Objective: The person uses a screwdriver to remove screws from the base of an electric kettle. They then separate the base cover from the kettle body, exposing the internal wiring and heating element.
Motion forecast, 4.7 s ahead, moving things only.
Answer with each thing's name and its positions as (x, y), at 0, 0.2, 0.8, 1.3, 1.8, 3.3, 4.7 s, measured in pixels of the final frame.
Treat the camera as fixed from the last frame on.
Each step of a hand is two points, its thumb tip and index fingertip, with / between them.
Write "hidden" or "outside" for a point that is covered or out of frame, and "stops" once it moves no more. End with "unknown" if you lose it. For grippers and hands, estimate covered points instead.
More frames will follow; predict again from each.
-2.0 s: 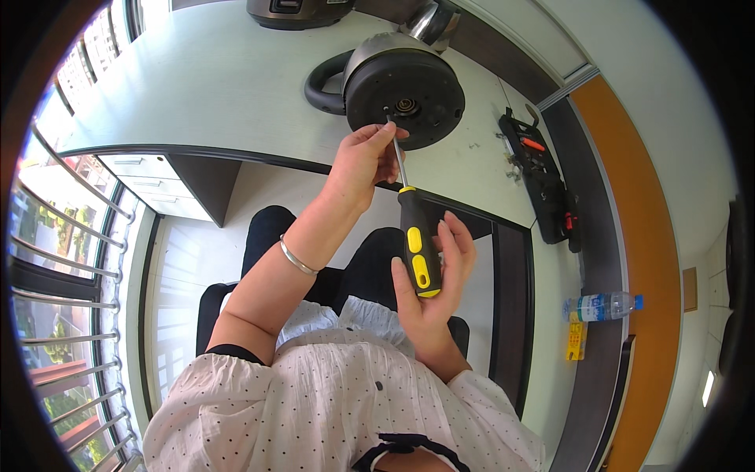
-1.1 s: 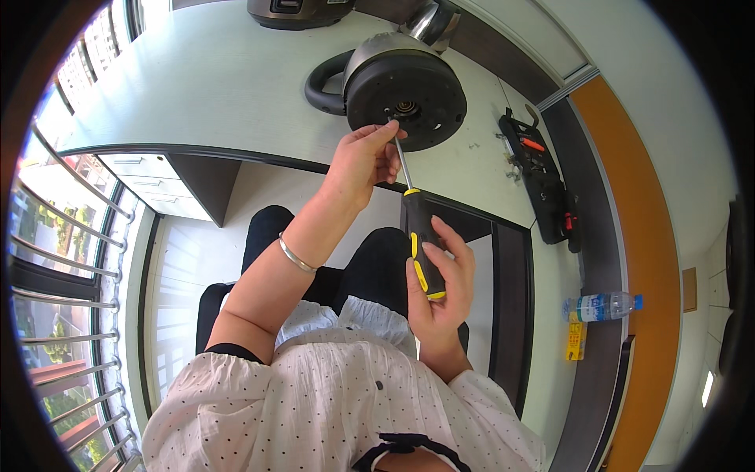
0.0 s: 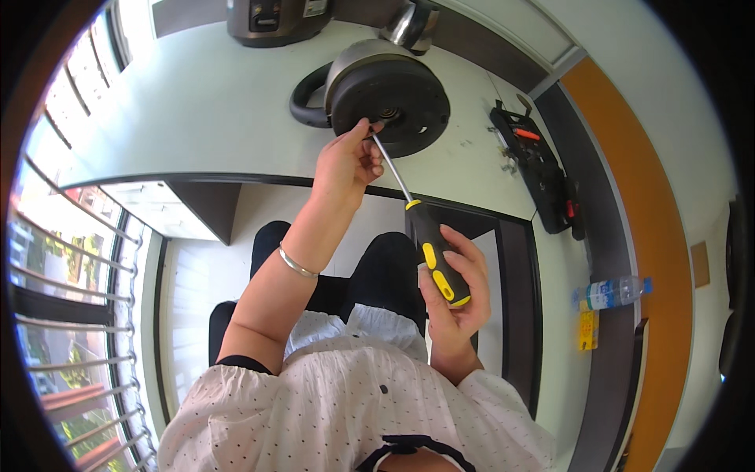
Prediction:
black and yellow screwdriver: (421, 219) (416, 222) (509, 201) (487, 158) (484, 149) (491, 148) (491, 148)
steel electric kettle body: (370, 57) (372, 54) (387, 57) (388, 54) (384, 58) (387, 61) (373, 85)
round black kettle base cover: (390, 107) (385, 105) (385, 109) (389, 107) (395, 111) (374, 118) (374, 130)
left hand: (362, 120)/(378, 130) (358, 122)/(372, 131) (357, 121)/(371, 128) (361, 126)/(380, 132) (368, 132)/(387, 137) (351, 131)/(374, 133) (366, 156)/(382, 152)
right hand: (420, 274)/(441, 252) (420, 279)/(444, 253) (502, 234)/(524, 222) (487, 185)/(494, 163) (479, 171)/(489, 153) (442, 136)/(450, 134) (411, 162)/(432, 131)

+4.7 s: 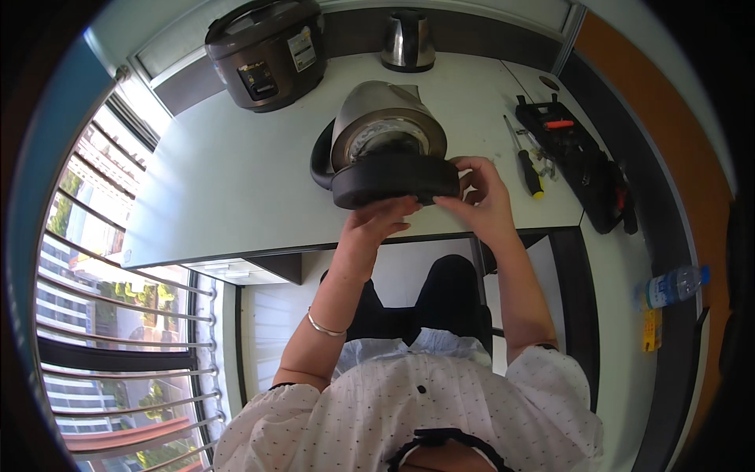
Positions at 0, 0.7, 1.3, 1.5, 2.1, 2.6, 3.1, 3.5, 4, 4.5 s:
steel electric kettle body: (385, 122) (385, 122) (385, 122) (385, 122) (385, 122) (385, 122) (386, 133) (389, 135) (394, 132) (411, 113)
round black kettle base cover: (395, 182) (362, 228) (277, 209) (266, 199) (273, 175) (275, 178) (278, 178) (280, 179) (279, 180) (295, 165)
left hand: (392, 211)/(410, 200) (315, 247)/(349, 243) (233, 233)/(256, 229) (226, 216)/(242, 215) (231, 195)/(239, 197) (238, 200)/(243, 195) (245, 199)/(247, 191) (248, 201)/(246, 193) (252, 201)/(243, 192) (264, 184)/(254, 177)
right hand: (439, 204)/(453, 166) (405, 258)/(389, 235) (293, 395)/(268, 365) (315, 405)/(288, 379) (340, 375)/(314, 348) (406, 190)/(426, 147) (421, 164)/(440, 129) (426, 158)/(443, 130) (437, 150)/(445, 125) (458, 131)/(449, 122)

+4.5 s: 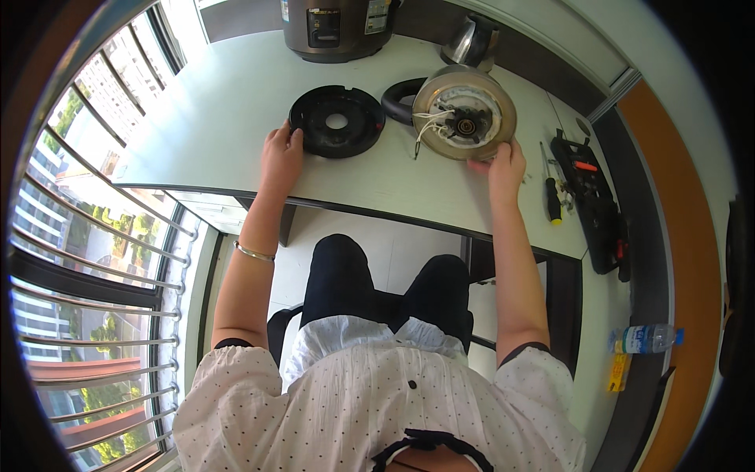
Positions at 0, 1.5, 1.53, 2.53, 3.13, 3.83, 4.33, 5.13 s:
round black kettle base cover: (336, 122) (345, 108) stops
left hand: (298, 130)/(288, 121) (421, 96)/(421, 79) (420, 96)/(419, 79) (412, 84)/(406, 81) stops
right hand: (503, 142)/(494, 131) (500, 134)/(494, 135) (499, 133)/(495, 135) (490, 113)/(494, 105) (488, 119)/(487, 108) (487, 119)/(486, 107) (488, 117)/(489, 110) (490, 113)/(494, 114)

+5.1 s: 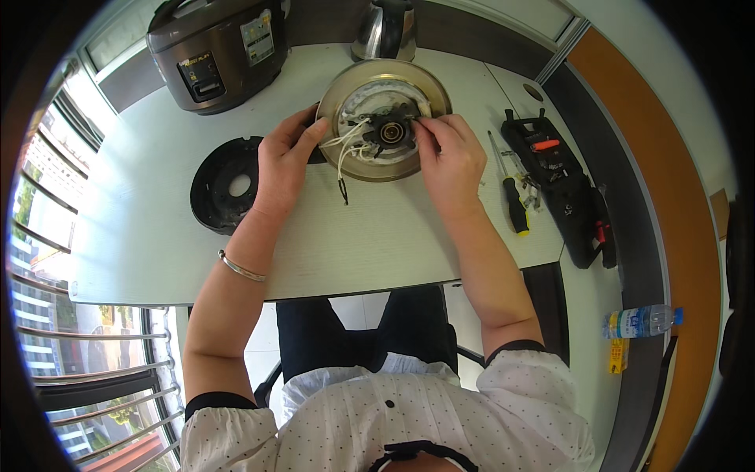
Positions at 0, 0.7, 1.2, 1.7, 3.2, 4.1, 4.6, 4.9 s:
left hand: (322, 121)/(318, 110) (326, 123)/(322, 108) (327, 122)/(321, 109) (327, 122)/(321, 109) (329, 127)/(320, 110) (339, 132)/(327, 114) stops

